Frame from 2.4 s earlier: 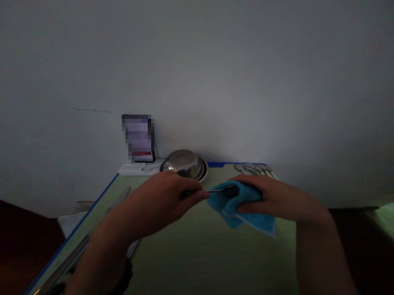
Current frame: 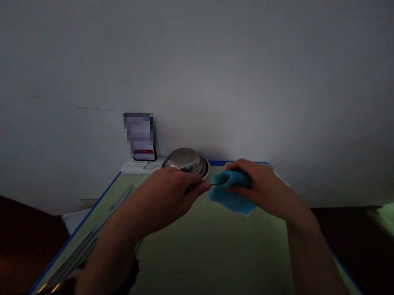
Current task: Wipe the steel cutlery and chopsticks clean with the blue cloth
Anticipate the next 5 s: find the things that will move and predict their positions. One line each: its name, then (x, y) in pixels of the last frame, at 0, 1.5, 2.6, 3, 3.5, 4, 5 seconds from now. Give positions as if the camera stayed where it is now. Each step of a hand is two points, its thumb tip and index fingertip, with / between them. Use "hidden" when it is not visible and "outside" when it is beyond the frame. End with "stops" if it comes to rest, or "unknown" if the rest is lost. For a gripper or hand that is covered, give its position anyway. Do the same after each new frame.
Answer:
blue cloth: (233, 193) (240, 221) (234, 182) (243, 200) (240, 200) (239, 210) (228, 213)
steel spoon: (212, 185) (215, 196) (209, 175) (212, 183) (210, 183) (211, 191) (227, 207)
left hand: (208, 189)/(198, 194) (213, 196)/(197, 207) unknown
right hand: (230, 186)/(224, 173) (224, 205)/(229, 206) (240, 160)/(239, 166) (234, 177)/(237, 181) (229, 178)/(232, 179) (221, 195)/(220, 192) (212, 195)/(213, 192)

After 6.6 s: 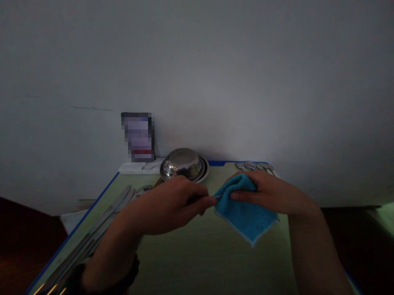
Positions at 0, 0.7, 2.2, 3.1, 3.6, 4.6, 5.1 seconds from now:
blue cloth: (245, 210) (217, 199) (230, 196) (235, 207) (226, 184) (245, 219) (250, 212)
steel spoon: (217, 197) (193, 184) (204, 180) (204, 184) (203, 171) (212, 194) (218, 197)
left hand: (215, 202)/(204, 215) (200, 187)/(185, 204) (204, 189)/(190, 204) (206, 191)/(191, 206) (205, 175)/(195, 194) (213, 184)/(201, 206) (189, 205)/(194, 209)
right hand: (232, 196)/(227, 192) (216, 177)/(211, 177) (229, 174)/(230, 183) (222, 183)/(227, 188) (228, 162)/(224, 166) (225, 198)/(228, 199) (240, 198)/(237, 197)

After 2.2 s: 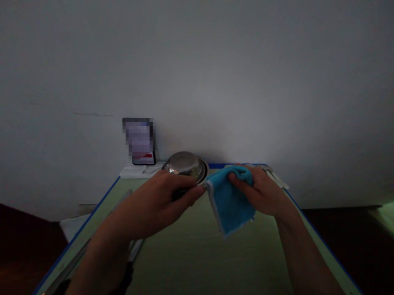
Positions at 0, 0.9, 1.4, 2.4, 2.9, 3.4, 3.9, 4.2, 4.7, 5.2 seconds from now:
blue cloth: (230, 199) (235, 210) (226, 188) (245, 222) (250, 215) (248, 228) (252, 215) (238, 202) (239, 202) (224, 192)
steel spoon: (205, 184) (205, 188) (204, 175) (213, 197) (219, 201) (217, 207) (218, 195) (210, 193) (211, 192) (203, 183)
left hand: (205, 193)/(191, 207) (207, 195)/(192, 210) (206, 180)/(196, 197) (214, 187)/(202, 210) (191, 209)/(195, 212) (209, 211)/(201, 228) (190, 201)/(192, 209) (205, 199)/(201, 211) (205, 196)/(199, 210) (201, 186)/(194, 203)
right hand: (228, 177)/(230, 186) (222, 187)/(227, 192) (228, 166)/(224, 169) (225, 201)/(228, 202) (240, 201)/(237, 200) (228, 216)/(231, 215) (237, 197)/(234, 195) (228, 185)/(228, 182) (229, 190)/(228, 186) (226, 168)/(230, 182)

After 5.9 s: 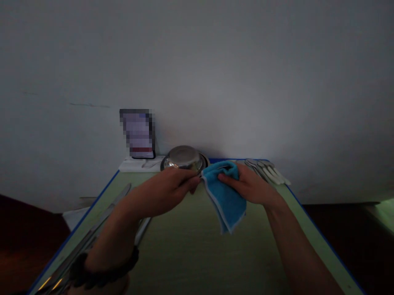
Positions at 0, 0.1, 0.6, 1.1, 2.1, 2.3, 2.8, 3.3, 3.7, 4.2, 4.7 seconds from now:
blue cloth: (225, 195) (227, 198) (237, 198) (254, 186) (240, 210) (228, 225) (250, 235) (259, 221) (226, 220) (238, 202) (233, 214)
steel spoon: (201, 176) (200, 179) (207, 184) (197, 181) (199, 194) (204, 203) (212, 201) (206, 197) (205, 196) (207, 184) (213, 192)
left hand: (200, 181)/(194, 195) (201, 183)/(194, 196) (200, 188)/(196, 198) (189, 185)/(188, 193) (195, 195)/(191, 202) (201, 200)/(196, 212) (210, 199)/(201, 212) (194, 196)/(191, 203) (207, 196)/(199, 207) (213, 177)/(204, 192) (218, 189)/(209, 201)
right hand: (218, 177)/(215, 176) (221, 179)/(216, 178) (236, 198)/(222, 172) (268, 160)/(241, 157) (240, 174)/(237, 200) (214, 209)/(221, 220) (229, 215)/(231, 215) (252, 202)/(245, 200) (210, 197)/(221, 203) (238, 154)/(238, 170) (222, 181)/(230, 196)

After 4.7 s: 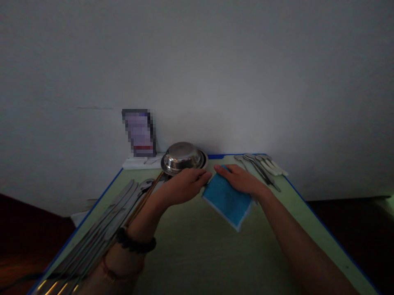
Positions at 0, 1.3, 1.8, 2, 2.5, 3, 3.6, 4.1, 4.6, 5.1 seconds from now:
blue cloth: (227, 199) (207, 205) (206, 207) (206, 206) (206, 205) (209, 207) (205, 210) (208, 209) (205, 197) (197, 196)
steel spoon: (208, 180) (195, 203) (193, 202) (193, 201) (193, 204) (197, 204) (193, 206) (195, 206) (193, 203) (186, 198)
left hand: (212, 176)/(205, 189) (194, 206)/(193, 220) (193, 208)/(194, 222) (192, 209)/(194, 221) (196, 208)/(196, 219) (197, 210)/(196, 221) (195, 212)/(194, 224) (197, 211)/(196, 223) (194, 208)/(192, 222) (187, 204)/(185, 211)
right hand: (216, 169)/(225, 184) (224, 180)/(208, 182) (211, 186)/(207, 191) (211, 186)/(207, 191) (210, 185)/(206, 188) (213, 187)/(209, 191) (209, 190)/(206, 195) (214, 190)/(212, 198) (205, 186)/(205, 178) (205, 178)/(200, 183)

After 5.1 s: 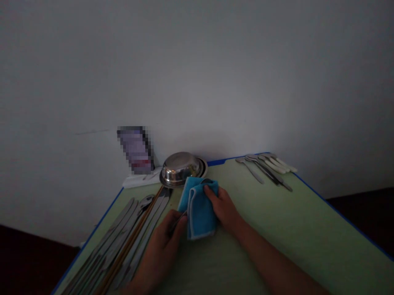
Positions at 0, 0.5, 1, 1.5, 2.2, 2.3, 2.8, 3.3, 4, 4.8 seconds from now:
blue cloth: (199, 208) (202, 214) (213, 206) (215, 210) (206, 206) (203, 211) (213, 198) (200, 200) (202, 198) (211, 192)
steel spoon: (187, 211) (188, 215) (197, 212) (199, 215) (195, 211) (194, 211) (198, 212) (191, 205) (194, 202) (198, 207)
left hand: (188, 218)/(187, 227) (189, 218)/(190, 216) (195, 217)/(194, 232) (196, 216)/(193, 235) (196, 215)/(198, 229) (196, 215)/(199, 225) (198, 217)/(196, 233) (194, 209)/(199, 217) (193, 205)/(198, 217) (197, 213)/(195, 227)
right hand: (205, 186)/(202, 192) (205, 193)/(204, 192) (211, 193)/(213, 183) (217, 185)/(217, 196) (212, 189)/(208, 193) (207, 194)/(205, 190) (219, 182)/(218, 193) (202, 185)/(201, 185) (208, 177)/(203, 184) (215, 180)/(214, 186)

